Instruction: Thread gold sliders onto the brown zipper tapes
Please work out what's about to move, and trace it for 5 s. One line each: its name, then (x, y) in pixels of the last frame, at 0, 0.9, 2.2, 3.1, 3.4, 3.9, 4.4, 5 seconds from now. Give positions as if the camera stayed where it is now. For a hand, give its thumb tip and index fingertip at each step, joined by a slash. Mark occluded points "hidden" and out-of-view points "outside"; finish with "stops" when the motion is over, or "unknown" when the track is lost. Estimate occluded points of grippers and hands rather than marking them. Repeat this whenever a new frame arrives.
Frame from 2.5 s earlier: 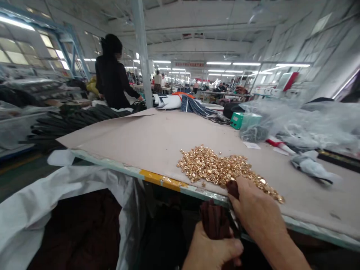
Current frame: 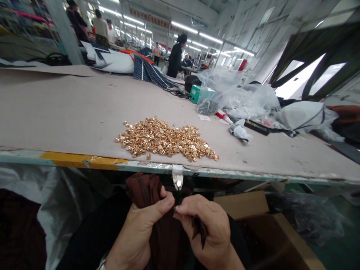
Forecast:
large bundle of brown zipper tapes: (151, 210) (151, 199) (151, 197) (153, 198) (154, 193) (158, 205) (154, 207) (152, 208)
small bundle of brown zipper tapes: (199, 227) (200, 190) (198, 186) (196, 179) (191, 157) (196, 180) (193, 161) (196, 193)
brown zipper tape: (172, 232) (175, 223) (173, 219) (175, 216) (174, 205) (182, 218) hidden hidden
gold zipper slider: (179, 184) (179, 184) (179, 184) (179, 184) (179, 181) (182, 198) hidden hidden
left hand: (174, 196)/(165, 193) (175, 190)/(167, 187) (180, 184)/(173, 188) (174, 181)/(169, 181) (179, 179)/(172, 180) (184, 203)/(175, 199) (178, 198)/(170, 197) (175, 198)/(170, 198)
right hand: (182, 216)/(176, 217) (184, 192)/(191, 198) (182, 183)/(186, 193) (180, 175)/(185, 185) (183, 157)/(186, 161) (179, 176)/(179, 185) (187, 160)/(190, 163) (180, 189)/(177, 194)

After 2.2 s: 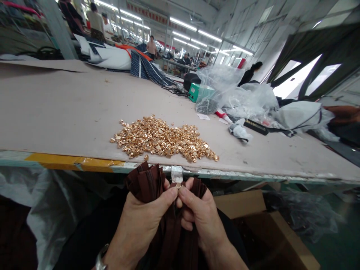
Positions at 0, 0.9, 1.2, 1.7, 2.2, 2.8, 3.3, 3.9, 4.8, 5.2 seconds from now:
large bundle of brown zipper tapes: (148, 202) (151, 203) (152, 198) (157, 211) (152, 213) (150, 214) (148, 216) (158, 222) (149, 217) (152, 218)
small bundle of brown zipper tapes: (198, 190) (197, 182) (191, 159) (197, 184) (193, 163) (197, 198) (186, 193) (200, 207) (204, 223) (202, 212)
brown zipper tape: (173, 227) (175, 223) (173, 211) (182, 225) hidden hidden hidden hidden hidden hidden
gold zipper slider: (178, 185) (178, 185) (178, 185) (182, 203) hidden hidden hidden hidden hidden hidden
left hand: (179, 188)/(172, 192) (173, 185)/(167, 185) (178, 182)/(171, 183) (184, 209)/(174, 204) (177, 203)/(169, 202) (174, 204)/(169, 203) (173, 206)/(168, 204) (186, 228)/(184, 214) (174, 203)/(167, 207) (176, 203)/(168, 220)
right hand: (182, 187)/(185, 197) (180, 179)/(185, 189) (182, 159)/(186, 163) (179, 180)/(179, 189) (187, 161)/(189, 165) (179, 193)/(177, 199) (175, 187)/(173, 186) (174, 211)/(183, 218) (185, 216)/(182, 215) (177, 212)/(184, 217)

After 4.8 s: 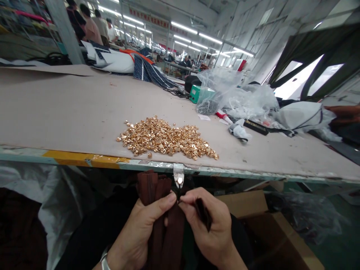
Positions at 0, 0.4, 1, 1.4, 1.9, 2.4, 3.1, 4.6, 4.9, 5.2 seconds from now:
large bundle of brown zipper tapes: (153, 208) (155, 208) (156, 197) (158, 193) (158, 191) (155, 195) (159, 198) (157, 204) (156, 202) (159, 208)
small bundle of brown zipper tapes: (203, 213) (201, 204) (198, 186) (197, 184) (197, 182) (200, 181) (191, 173) (197, 202) (193, 204) (197, 184)
brown zipper tape: (175, 232) (180, 231) (178, 221) (178, 218) (179, 214) (178, 213) (180, 211) hidden hidden hidden
gold zipper slider: hidden hidden hidden hidden hidden hidden hidden (176, 187) (175, 184) (176, 178)
left hand: (175, 195)/(169, 200) (177, 195)/(170, 211) (178, 186)/(173, 200) (178, 185)/(175, 198) (180, 182)/(177, 189) (178, 183)/(172, 195) (181, 187)/(177, 189) (177, 191)/(175, 207) (177, 188)/(175, 197) (181, 199)/(178, 196)
right hand: (186, 207)/(183, 205) (179, 204)/(185, 208) (184, 191)/(187, 200) (183, 190)/(184, 200) (181, 183)/(184, 193) (184, 176)/(186, 187) (177, 171)/(178, 176) (183, 197)/(177, 195) (185, 197)/(174, 185) (182, 182)/(181, 178)

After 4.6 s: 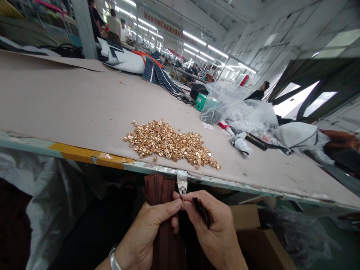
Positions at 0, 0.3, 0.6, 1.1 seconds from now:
small bundle of brown zipper tapes: (202, 212) (197, 214) (202, 193) (216, 202)
gold zipper slider: (182, 195) (180, 191) (182, 185) (186, 187)
left hand: (182, 199)/(178, 215) (182, 196)/(179, 205) (185, 208)/(182, 204) (188, 206)/(180, 202)
right hand: (188, 206)/(182, 203) (188, 205)/(179, 192) (188, 190)/(186, 186) (192, 201)/(192, 208)

